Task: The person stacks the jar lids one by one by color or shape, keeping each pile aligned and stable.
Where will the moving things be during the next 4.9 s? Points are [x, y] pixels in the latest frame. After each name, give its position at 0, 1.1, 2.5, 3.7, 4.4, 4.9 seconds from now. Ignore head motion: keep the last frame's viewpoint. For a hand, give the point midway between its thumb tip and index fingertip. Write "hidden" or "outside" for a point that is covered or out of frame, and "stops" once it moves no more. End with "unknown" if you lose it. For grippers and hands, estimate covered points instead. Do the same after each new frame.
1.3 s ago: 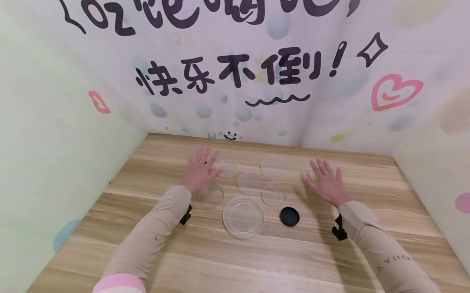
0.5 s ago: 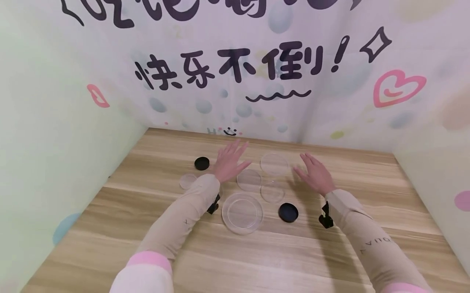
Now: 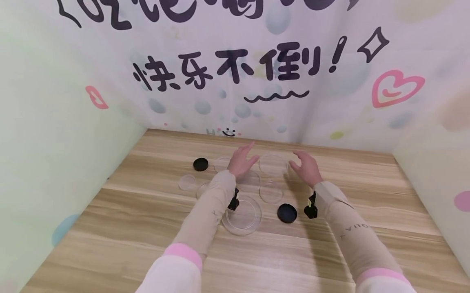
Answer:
large clear round lid: [273, 164] [273, 164] [273, 166] [270, 155] [263, 169] [255, 185]
left hand: [256, 148] [260, 158] [261, 162] [257, 149] [249, 162] [242, 177]
right hand: [291, 156] [290, 161] [287, 162] [285, 153] [278, 165] [269, 177]

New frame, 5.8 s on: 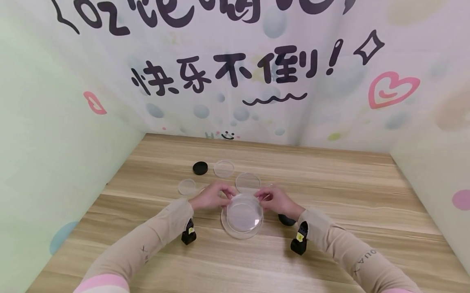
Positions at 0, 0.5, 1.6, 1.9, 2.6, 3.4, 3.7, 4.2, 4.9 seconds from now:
left hand: [233, 199] [231, 202] [231, 202] [230, 198] [226, 182] [232, 177] [235, 177] stops
right hand: [257, 201] [256, 203] [255, 202] [254, 203] [254, 190] [254, 174] [256, 171] [256, 175] [257, 175]

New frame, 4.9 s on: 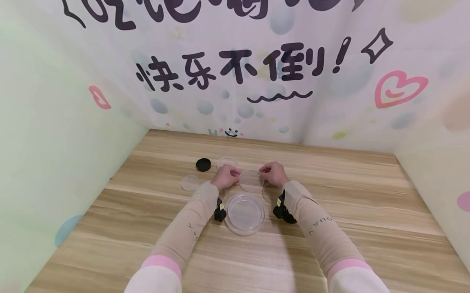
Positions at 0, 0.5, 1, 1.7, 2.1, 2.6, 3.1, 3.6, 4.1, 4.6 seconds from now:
clear round plastic lid: [251, 181] [253, 178] [252, 178] [247, 190] [245, 201] [244, 208] stops
left hand: [239, 177] [241, 173] [239, 172] [236, 182] [235, 191] [234, 197] stops
right hand: [260, 173] [264, 168] [262, 168] [257, 182] [256, 191] [254, 198] stops

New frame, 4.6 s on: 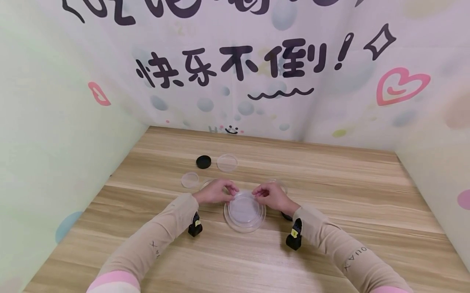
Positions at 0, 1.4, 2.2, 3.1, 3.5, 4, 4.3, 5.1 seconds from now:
clear round plastic lid: [214, 191] [214, 191] [213, 191] [214, 186] [217, 181] [226, 178] [234, 181] [244, 197]
left hand: [236, 195] [204, 183] [201, 187] [202, 182] [206, 176] [214, 172] [222, 176] [233, 190]
right hand: [254, 196] [225, 176] [221, 181] [223, 178] [227, 173] [236, 170] [244, 174] [254, 189]

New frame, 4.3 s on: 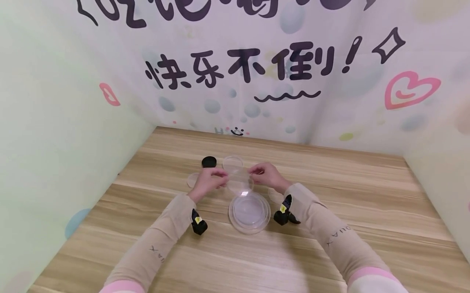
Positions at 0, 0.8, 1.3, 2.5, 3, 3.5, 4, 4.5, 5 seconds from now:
clear round plastic lid: [239, 182] [249, 198] [249, 205] [251, 210] stops
left hand: [227, 177] [238, 191] [239, 196] [241, 200] [241, 201] [241, 200] [240, 195] [247, 185] [262, 179]
right hand: [249, 175] [259, 191] [258, 196] [259, 200] [260, 200] [259, 200] [266, 189] [278, 184] [288, 184]

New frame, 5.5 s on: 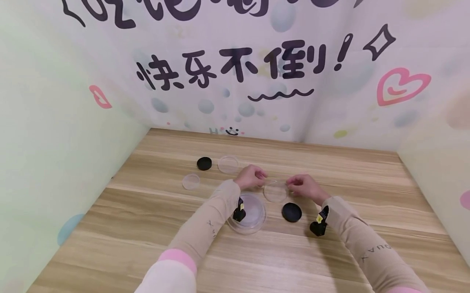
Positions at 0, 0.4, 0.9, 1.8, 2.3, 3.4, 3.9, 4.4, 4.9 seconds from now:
smaller clear round lid: [275, 191] [276, 191] [275, 191] [272, 186] [263, 188] [248, 202] [246, 206] stops
left hand: [266, 181] [268, 186] [266, 186] [263, 177] [254, 178] [240, 191] [239, 197] stops
right hand: [286, 186] [285, 187] [284, 187] [281, 179] [273, 182] [257, 194] [255, 199] stops

